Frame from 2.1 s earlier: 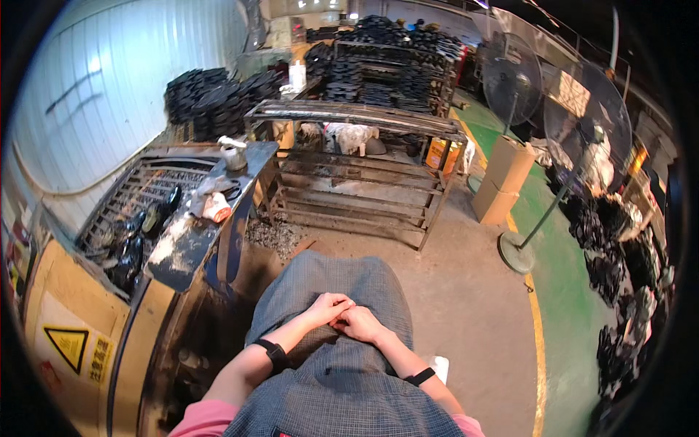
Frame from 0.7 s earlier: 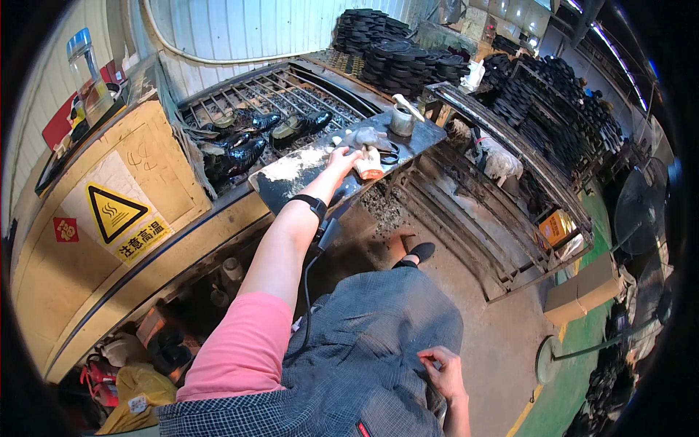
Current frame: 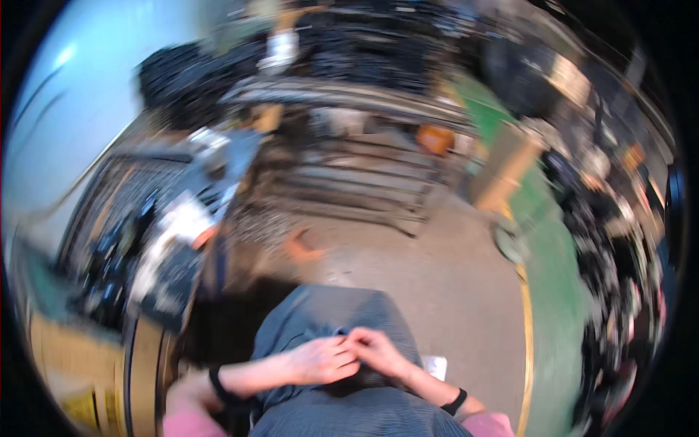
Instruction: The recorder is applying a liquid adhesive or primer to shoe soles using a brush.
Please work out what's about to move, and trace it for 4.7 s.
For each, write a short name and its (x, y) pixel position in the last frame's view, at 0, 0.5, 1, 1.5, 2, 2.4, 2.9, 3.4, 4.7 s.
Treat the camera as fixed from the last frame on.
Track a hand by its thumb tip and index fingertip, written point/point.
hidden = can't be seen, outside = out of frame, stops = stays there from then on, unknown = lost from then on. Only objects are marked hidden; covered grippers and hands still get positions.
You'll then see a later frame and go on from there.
left hand: (342, 372)/(353, 364) (342, 327)/(346, 310) (370, 310)/(373, 269) (353, 260)/(362, 253) (362, 241)/(378, 244) (345, 232)/(328, 213) (222, 233)/(201, 215) (309, 273)/(315, 281) (366, 304)/(362, 301)
right hand: (345, 346)/(345, 345) (364, 317)/(370, 314) (356, 302)/(368, 291) (356, 307)/(359, 311) (345, 309)/(354, 310) (326, 340)/(340, 338) (391, 329)/(385, 327) (354, 303)/(355, 289) (384, 284)/(386, 309)

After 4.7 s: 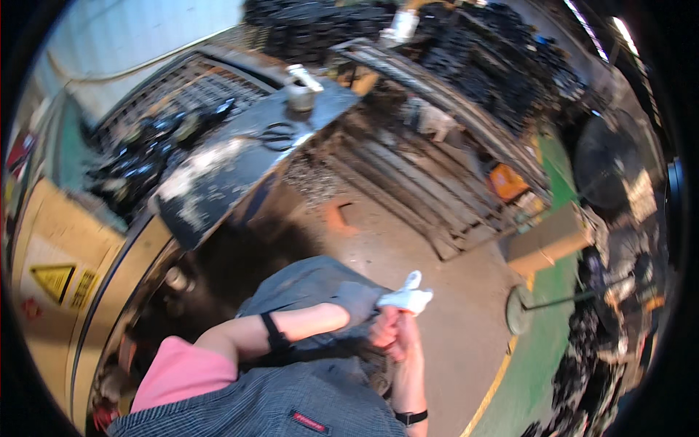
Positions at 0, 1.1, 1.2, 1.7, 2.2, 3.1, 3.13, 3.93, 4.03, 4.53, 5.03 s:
left hand: (377, 306)/(374, 300) (384, 345)/(371, 340) (382, 343)/(370, 335) (380, 333)/(376, 322) (381, 346)/(380, 348) (372, 289)/(361, 291) (373, 288)/(364, 292) (430, 364)/(438, 354) (431, 373)/(435, 366) (422, 388)/(428, 374) (379, 307)/(386, 296)
right hand: (402, 296)/(393, 321) (359, 305)/(358, 301) (370, 305)/(364, 301) (381, 308)/(380, 315) (355, 319)/(352, 308) (425, 330)/(377, 310) (431, 328)/(382, 308) (516, 324)/(521, 281) (529, 338)/(541, 294) (522, 340)/(530, 297) (431, 290)/(431, 254)

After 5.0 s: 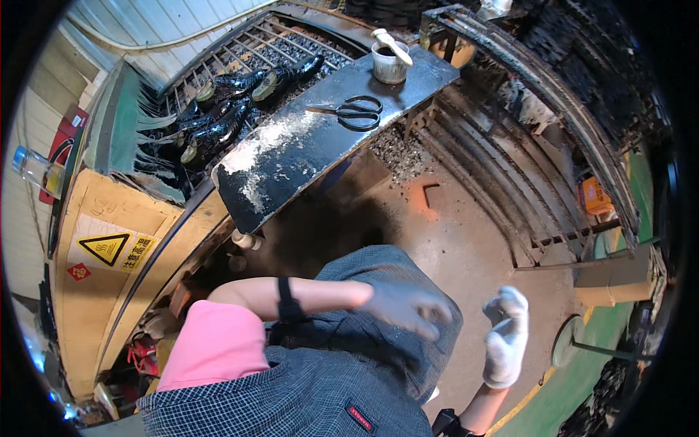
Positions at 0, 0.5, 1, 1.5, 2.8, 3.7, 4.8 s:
black-handled scissors: (349, 113) (349, 113) (349, 113) (345, 113) hidden hidden (526, 271)
left hand: (434, 338)/(447, 321) (413, 266)/(407, 268) (386, 127)/(395, 128) (300, 145)/(306, 161) (284, 128)/(276, 136) (321, 327)/(325, 322) (349, 86)/(347, 82)
right hand: (492, 341)/(509, 294) (443, 262)/(413, 248) outside/(413, 8) (360, 113)/(351, 92) (518, 234)/(519, 246) (533, 200)/(534, 216) (511, 254)/(502, 264)

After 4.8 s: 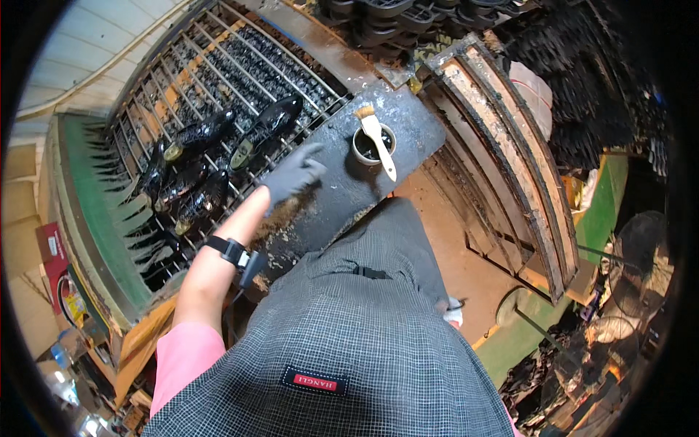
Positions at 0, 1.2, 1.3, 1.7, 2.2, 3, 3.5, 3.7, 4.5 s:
black-handled scissors: (457, 305) (466, 271) (464, 269) (474, 250) (433, 249) (367, 199) (391, 227) (385, 241) (355, 229)
glossy black shoe: (265, 131) (265, 131) (265, 131) (265, 131) (268, 122) (326, 246) (344, 248) (326, 240) (313, 233)
left hand: (323, 172)/(319, 147) (307, 171)/(314, 166) (343, 166)/(351, 163) (319, 171)/(308, 149) (267, 150)/(259, 127) (326, 252)/(326, 181) (342, 235)/(352, 195) (323, 226)/(334, 192) (297, 219)/(315, 190)
right hand: (448, 292)/(440, 298) (451, 273)/(454, 269) (450, 270)/(453, 266) (470, 247)/(467, 246) (417, 255)/(424, 241) (344, 216)/(357, 190) (386, 229)/(386, 222) (387, 252)/(389, 244) (361, 233)/(361, 228)

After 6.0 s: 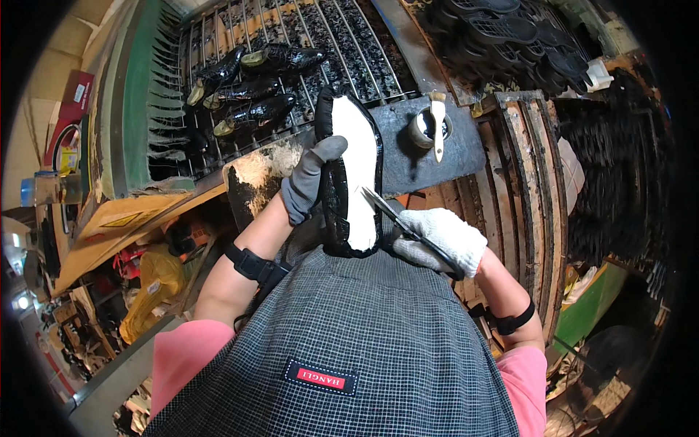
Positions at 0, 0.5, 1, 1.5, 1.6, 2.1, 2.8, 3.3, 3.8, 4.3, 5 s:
black-handled scissors: (406, 227) (406, 190) (413, 215) (419, 213) (420, 206) (415, 219) (391, 221) (362, 158) (331, 182) (396, 200) (617, 184)
glossy black shoe: (351, 173) (320, 159) (262, 163) stops
glossy black shoe: (257, 114) (257, 114) (253, 114) (257, 74) (254, 69) (373, 172) (357, 184) (307, 156) (296, 146) stops
glossy black shoe: (242, 93) (242, 93) (242, 93) (242, 93) (242, 93) (242, 93) (242, 93) (242, 93) (250, 85) (253, 70) (410, 184)
left hand: (338, 140)/(359, 135) (327, 133)/(329, 135) (289, 124)/(281, 94) (279, 81)/(274, 64) (263, 57)/(268, 31) (358, 112)/(390, 123) (339, 115)/(370, 123) (293, 103)/(314, 113) (274, 107)/(269, 69) (261, 95)/(266, 66) (401, 193)/(418, 159)
right hand: (398, 246)/(403, 237) (389, 195)/(398, 193) (400, 219)/(404, 214) (404, 216)/(409, 211) (405, 209)/(409, 203) (404, 240)/(407, 229) (391, 235)/(393, 229) (342, 162)/(342, 163) (323, 184)/(332, 177) (383, 204)/(387, 189) (593, 143)/(597, 130)

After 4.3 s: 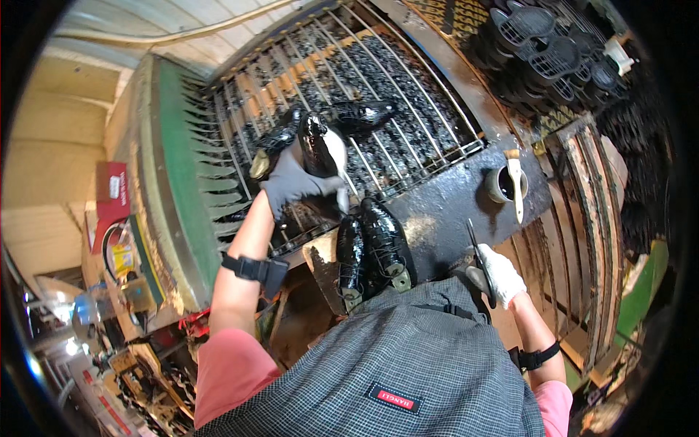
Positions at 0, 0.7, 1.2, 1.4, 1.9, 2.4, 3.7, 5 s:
black-handled scissors: (482, 263) (662, 277) (522, 304) (511, 290) (491, 296) (450, 242) (534, 219) (486, 311)
glossy black shoe: (323, 158) (530, 295) (509, 291) (502, 286) (462, 279) (434, 232) hidden hidden
glossy black shoe: (356, 117) (356, 117) (356, 117) (356, 117) (356, 117) (356, 117) (475, 252) (428, 254)
left hand: (339, 185)/(331, 147) (512, 297)/(515, 247) (485, 276)/(495, 248) (472, 267)/(485, 247) (438, 234)/(456, 226) (426, 202)/(433, 204) (494, 275)/(497, 219) (421, 226)/(444, 216)
right hand: (472, 270)/(472, 253) (653, 251)/(658, 243) (524, 311)/(519, 303) (513, 299)/(513, 296) (491, 304)/(490, 301) (450, 242)/(449, 229) (536, 222)/(534, 198) (489, 325)/(488, 321)

